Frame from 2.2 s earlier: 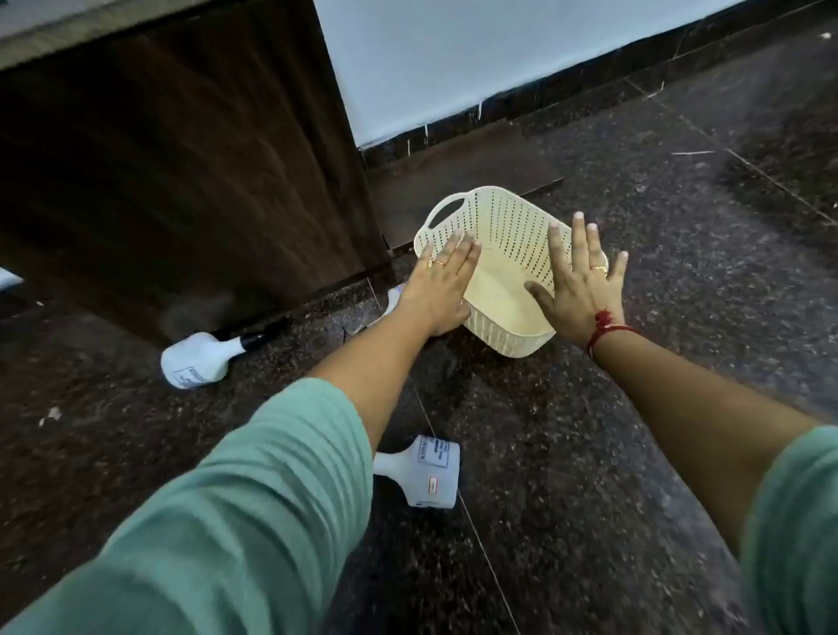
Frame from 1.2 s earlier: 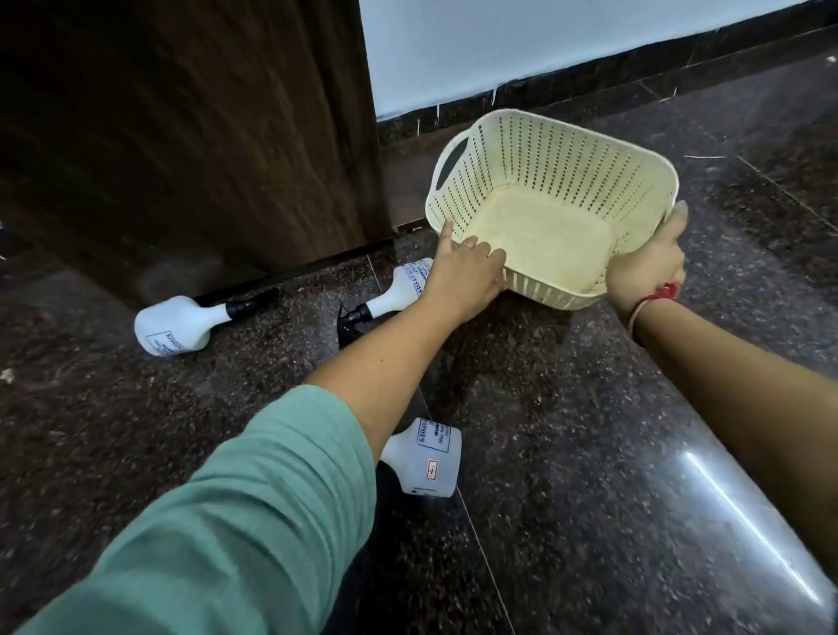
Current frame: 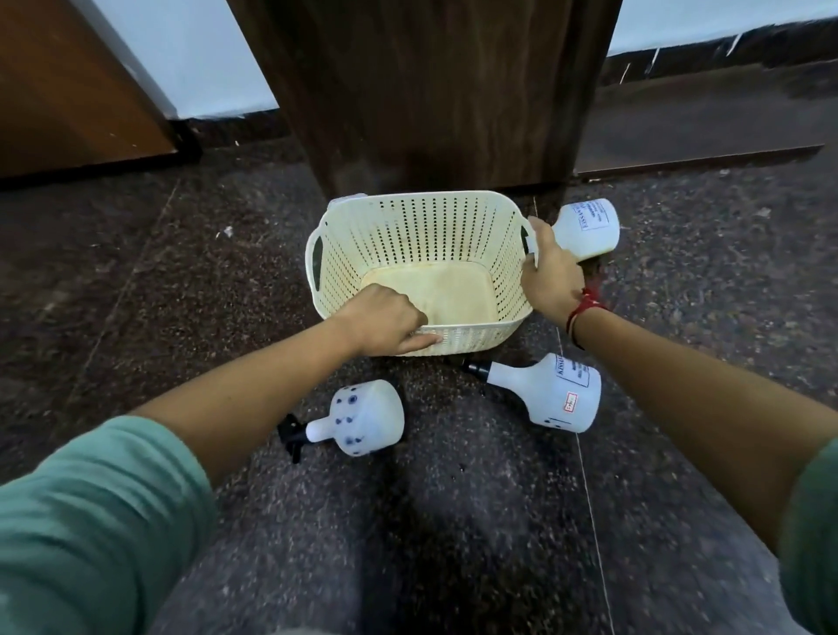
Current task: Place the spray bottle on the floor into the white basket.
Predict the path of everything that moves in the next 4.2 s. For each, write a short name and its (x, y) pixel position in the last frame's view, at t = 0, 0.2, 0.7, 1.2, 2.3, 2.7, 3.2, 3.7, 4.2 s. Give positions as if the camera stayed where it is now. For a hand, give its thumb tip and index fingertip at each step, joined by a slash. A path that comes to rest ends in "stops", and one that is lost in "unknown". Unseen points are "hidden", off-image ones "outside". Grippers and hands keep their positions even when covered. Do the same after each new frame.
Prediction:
white perforated plastic basket: (423, 272) (427, 281) (444, 290) (446, 287) (472, 307) (479, 310) stops
white spray bottle with red sticker: (550, 389) (550, 389) (550, 389) (550, 389) (521, 303) (530, 322) (537, 333) (530, 334) (530, 338)
left hand: (439, 333)/(397, 325) (445, 345)/(402, 337) (460, 354)/(420, 349) (468, 357)/(429, 348) (502, 360)/(455, 363) (515, 303)/(513, 293) (557, 290)/(530, 298) (539, 280)/(535, 300) (323, 373)/(291, 345)
right hand: (532, 257)/(530, 218) (536, 266)/(531, 227) (554, 257)/(575, 246) (525, 402)/(517, 363) (502, 299)/(532, 285) (511, 311)/(544, 308) (531, 314)/(556, 314) (528, 292)/(560, 326) (495, 286)/(518, 308)

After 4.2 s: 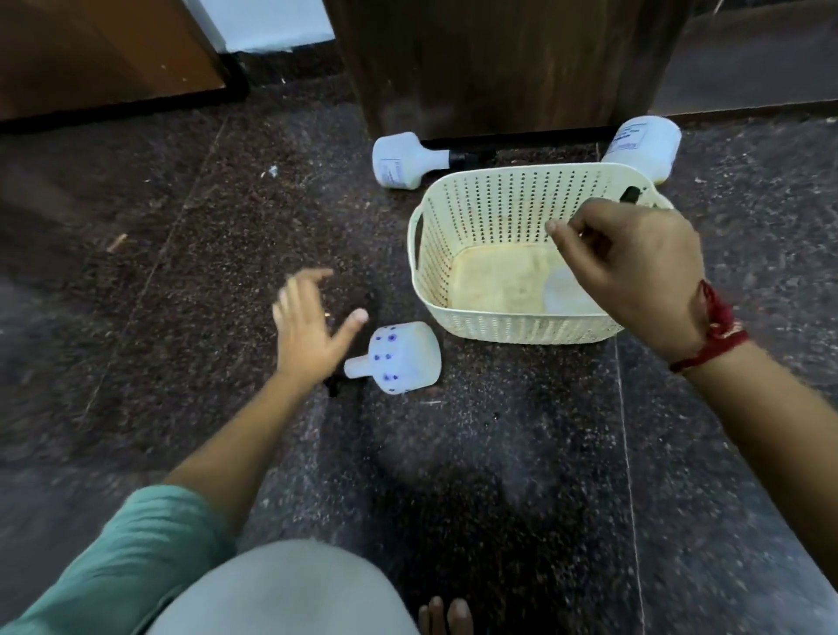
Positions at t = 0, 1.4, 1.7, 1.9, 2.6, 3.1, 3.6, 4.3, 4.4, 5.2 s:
white perforated plastic basket: (530, 254) (530, 254) (530, 254) (530, 254) (533, 261) (528, 278) (533, 278) (535, 288) stops
white spray bottle with red sticker: (576, 284) (576, 284) (576, 284) (576, 284) (576, 284) (576, 284) (576, 284) (588, 320) (591, 323) (571, 330)
white spray bottle with blue dots: (395, 359) (459, 280) (471, 286) (465, 300) stops
spray bottle with yellow liquid: (642, 149) (642, 149) (642, 149) (642, 149) (642, 149) (675, 141) (761, 96) (641, 139) (627, 168) (607, 258)
left hand: (362, 307)/(330, 280) (446, 258)/(448, 257) (461, 269)/(459, 266) (527, 263)/(513, 247) (564, 169)/(553, 168) (551, 187)/(564, 182) (563, 159)/(575, 163) (631, 260)/(592, 269) (631, 262)/(598, 270) (606, 280)/(581, 277)
right hand: (555, 217)/(577, 246) (623, 214)/(616, 220) (609, 218)/(608, 221) (666, 155)/(656, 178) (630, 216)/(611, 193) (667, 177)/(659, 154) outside (683, 2)/(710, 9) (645, 59)/(671, 61) (617, 192)/(635, 185)

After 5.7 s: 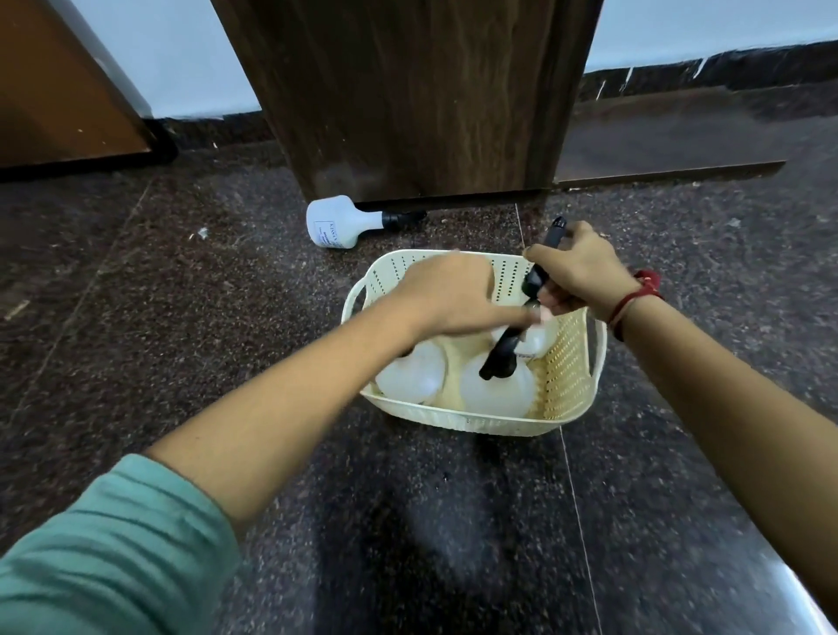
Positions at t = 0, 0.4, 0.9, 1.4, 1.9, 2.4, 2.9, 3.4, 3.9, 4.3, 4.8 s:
white spray bottle with printed label: (340, 221) (340, 221) (336, 218) (314, 233) (337, 162) (443, 206) (458, 263) (452, 310) (450, 323) stops
left hand: (549, 311)/(466, 310) (381, 223)/(367, 204) (366, 255)/(358, 205) (338, 238)/(336, 221) (360, 125)/(323, 98) (476, 171)/(447, 149) (499, 236)/(481, 194) (413, 316)/(399, 300) (415, 318)/(406, 304) (424, 330)/(388, 314) (419, 330)/(388, 329)
right hand: (523, 244)/(551, 243) (496, 171)/(524, 168) (439, 219)/(456, 201) (448, 225)/(458, 202) (448, 191)/(450, 177) (462, 121)/(476, 101) (479, 187)/(480, 193) (443, 245)/(454, 248) (430, 267)/(442, 277) (462, 252)/(422, 234) (451, 277)/(430, 260)

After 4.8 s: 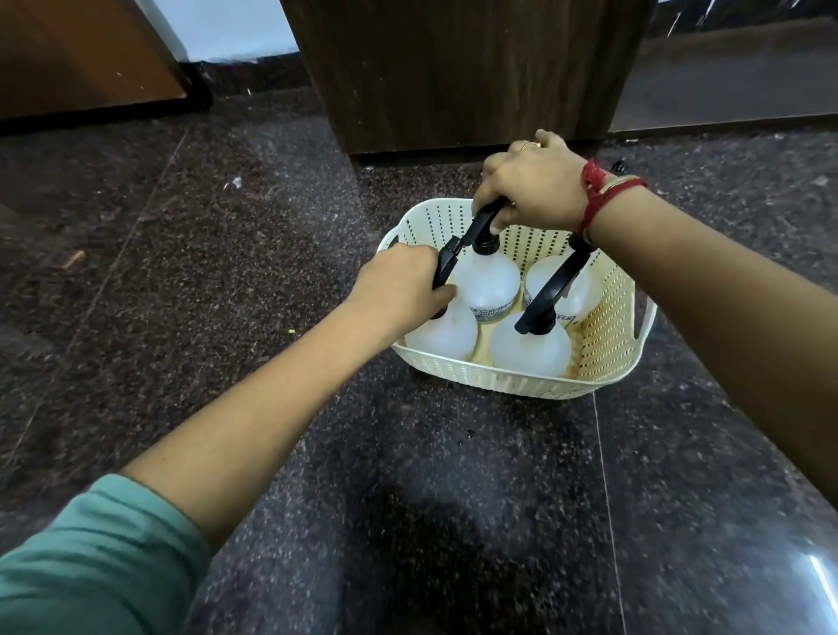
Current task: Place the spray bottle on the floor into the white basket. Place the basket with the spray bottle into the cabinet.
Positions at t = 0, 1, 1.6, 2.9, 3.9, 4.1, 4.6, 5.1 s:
white perforated plastic basket: (516, 301) (516, 301) (516, 301) (719, 292) (795, 285) (792, 280) (803, 284) (794, 283)
white spray bottle with red sticker: (533, 338) (536, 338) (818, 337) stops
white spray bottle with blue dots: (440, 323) (684, 325) stops
spray bottle with yellow liquid: (564, 281) (565, 279) outside stops
white spray bottle with printed label: (484, 276) (730, 266) stops
dark wooden cabinet door: (469, 63) (469, 63) (469, 63) (469, 63) (469, 63) (469, 63) outside outside
left hand: (455, 282)/(423, 279) (562, 296)/(518, 311) (413, 121)/(389, 139) (575, 270)/(564, 224) outside outside outside outside
right hand: (492, 227)/(471, 208) (596, 232)/(587, 208) (648, 203)/(709, 131) outside outside outside outside outside

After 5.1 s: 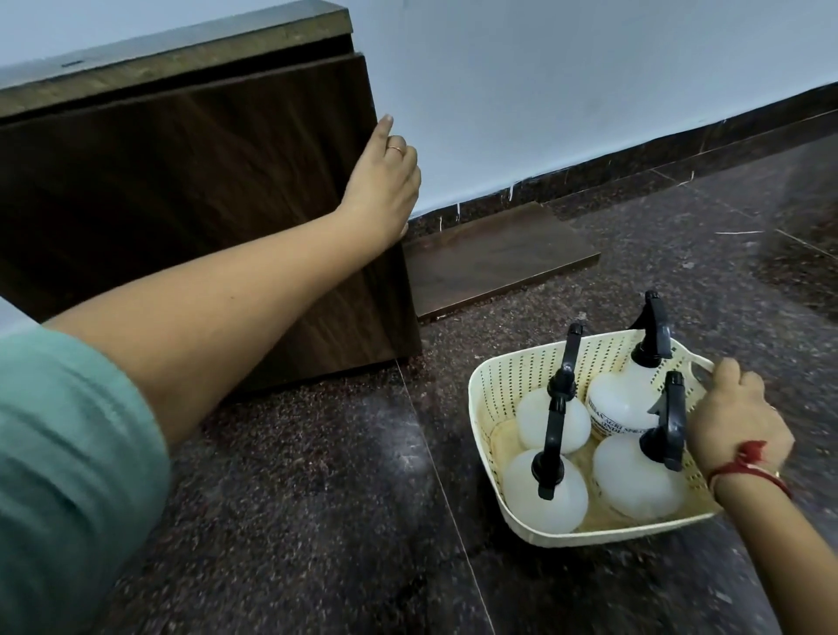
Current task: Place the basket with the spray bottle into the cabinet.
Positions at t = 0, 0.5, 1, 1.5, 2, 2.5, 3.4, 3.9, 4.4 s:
white perforated plastic basket: (593, 436) (588, 440) (576, 476) (542, 469) (419, 530) (391, 525) (308, 464) (265, 339) (262, 334)
dark wooden cabinet door: (223, 229) (215, 267) (191, 341) (90, 424) outside outside outside stops
left hand: (404, 209)/(393, 163) (415, 289)/(392, 239) (355, 385)/(323, 397) (30, 610)/(54, 622) outside outside (162, 495)/(187, 499) (157, 358)/(181, 357) (174, 344)/(185, 352)
right hand: (720, 396)/(723, 386) (713, 395)/(710, 387) (692, 427)/(693, 416) (623, 466)/(644, 456) (511, 500)/(530, 511) (486, 492)/(502, 491) (403, 401)/(418, 408) (357, 290)/(363, 294) (324, 273)/(341, 283)

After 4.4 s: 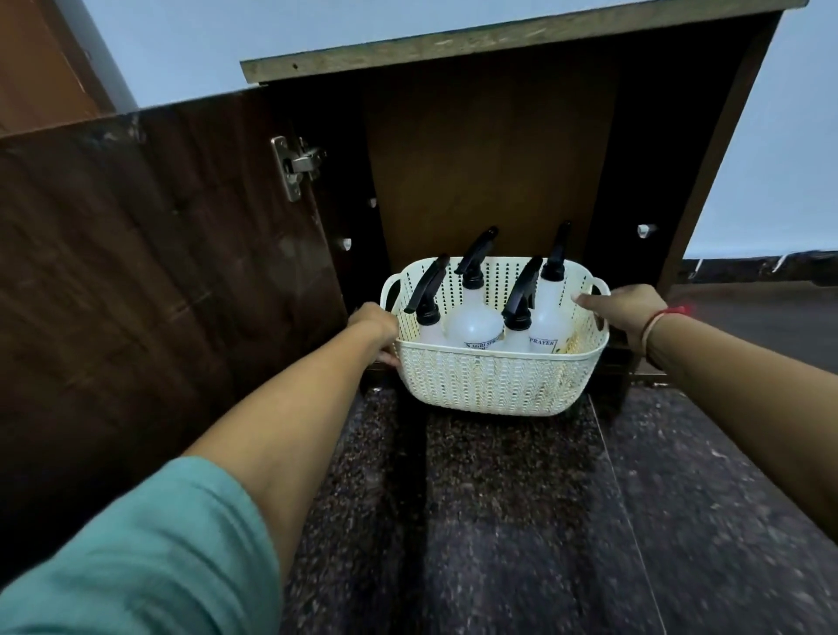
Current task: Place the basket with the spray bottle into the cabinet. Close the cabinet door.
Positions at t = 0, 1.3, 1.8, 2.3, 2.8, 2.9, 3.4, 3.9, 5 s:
white perforated plastic basket: (495, 338) (497, 342) (487, 330) (490, 324) (493, 301) (491, 293) (489, 276) (485, 269) (363, 118)
white spray bottle with blue dots: (431, 330) (436, 353) (417, 337) (428, 324) (436, 293) (437, 284) (436, 263) (415, 237) (415, 237)
spray bottle with yellow liquid: (546, 318) (548, 323) (525, 308) (526, 295) (527, 261) (525, 253) (516, 237) (504, 221) (504, 221)
left hand: (399, 319)/(400, 330) (433, 318)/(421, 281) (425, 313)/(420, 272) (430, 302)/(430, 271) (431, 274)/(428, 249) (432, 267)/(428, 242) (432, 247)/(425, 231) (446, 242)/(418, 226) (16, 91)/outside
right hand: (572, 293)/(589, 310) (572, 320)/(550, 262) (597, 328)/(549, 269) (586, 301)/(560, 270) (568, 273)/(553, 246) (568, 268)/(551, 240) (559, 253)/(544, 224) (529, 242)/(556, 197) (12, 65)/outside

